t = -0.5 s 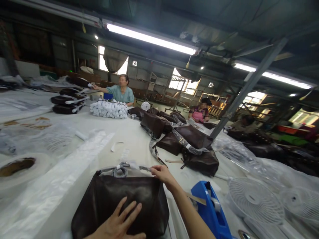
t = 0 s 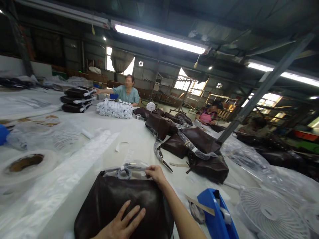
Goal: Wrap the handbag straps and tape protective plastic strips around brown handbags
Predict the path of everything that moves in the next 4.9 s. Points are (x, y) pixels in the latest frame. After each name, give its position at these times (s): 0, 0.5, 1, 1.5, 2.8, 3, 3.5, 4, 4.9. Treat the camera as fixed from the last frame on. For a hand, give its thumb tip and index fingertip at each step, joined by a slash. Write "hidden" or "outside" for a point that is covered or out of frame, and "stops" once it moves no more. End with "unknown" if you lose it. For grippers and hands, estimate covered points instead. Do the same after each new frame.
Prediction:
brown handbag with plastic-wrapped strap: (125, 206) (122, 209) (120, 212) (121, 216) (123, 213) (121, 212) (122, 216) (124, 213) (126, 215)
clear protective plastic strip: (149, 167) (159, 167) (148, 203) (150, 216) (152, 221) (151, 227) (152, 229) (153, 225) (155, 228)
left hand: (138, 234)/(147, 230) (135, 238)/outside outside/(143, 234) outside/(150, 230) outside/(150, 238) outside outside/(156, 236) outside/(155, 236) outside
right hand: (143, 170)/(145, 173) (160, 161)/(158, 165) (154, 219)/(147, 215) outside/(146, 230) (148, 178)/(151, 184) (153, 202)/(151, 191) outside outside outside

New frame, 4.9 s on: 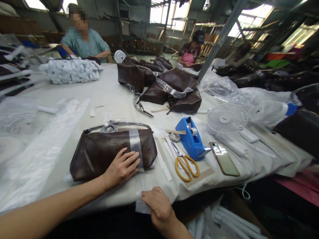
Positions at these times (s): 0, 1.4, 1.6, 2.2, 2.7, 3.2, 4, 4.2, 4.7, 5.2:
brown handbag with plastic-wrapped strap: (113, 154) (110, 152) (110, 151) (110, 156) (109, 158) (107, 158) (111, 152) stops
clear protective plastic strip: (137, 153) (136, 148) (136, 148) (137, 149) (138, 149) (138, 149) (137, 148) (137, 147) (136, 145) (136, 144)
smartphone in greenish case: (224, 159) (224, 159) (224, 159) (224, 159) (227, 168) (222, 161) (213, 148) stops
piece of clear adhesive tape: hidden hidden hidden hidden hidden hidden (152, 142) (136, 148) (135, 145) (136, 144)
left hand: (136, 167)/(141, 160) (134, 155)/(138, 152) (135, 157)/(140, 153) (141, 167)/(144, 158) (139, 167)/(144, 158) (139, 167)/(144, 159) (140, 165)/(143, 157) stops
right hand: (148, 200)/(139, 200) (137, 142)/(137, 146) (137, 142)/(138, 146) (161, 136)/(160, 136) (205, 142)/(204, 147) unknown

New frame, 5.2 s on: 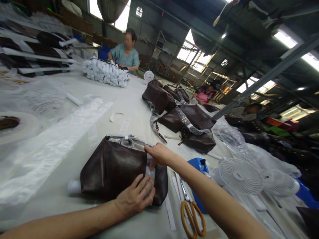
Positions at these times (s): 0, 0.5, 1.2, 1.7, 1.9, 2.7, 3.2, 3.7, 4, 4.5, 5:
brown handbag with plastic-wrapped strap: (124, 173) (126, 172) (129, 172) (130, 174) (128, 177) (130, 174) (130, 175) (130, 173) (130, 173) (130, 169) (128, 165)
clear protective plastic strip: (150, 173) (150, 179) (151, 190) stops
clear protective plastic strip: (125, 127) (125, 127) (125, 127) (125, 127) (125, 127) (123, 131) (122, 136) (119, 131) (126, 127) (124, 126) (124, 134)
left hand: (150, 197)/(154, 190) (150, 205)/(153, 195) (117, 138)/(118, 139) (117, 137)/(118, 137) (116, 138)/(118, 137) (120, 137)/(120, 139) (120, 140)/(122, 132) (123, 128)/(122, 119) (127, 123)/(127, 116) (125, 125)/(126, 117) (118, 135)/(119, 127)
right hand: (150, 166)/(147, 151) (145, 158)/(145, 151) (144, 159)/(144, 151) (144, 159)/(144, 151) (144, 159)/(144, 151) (144, 158)/(145, 151) (145, 158)/(145, 151) (145, 158)/(145, 151) (145, 158)/(145, 151) (143, 152)/(145, 143) (125, 133)/(125, 136)

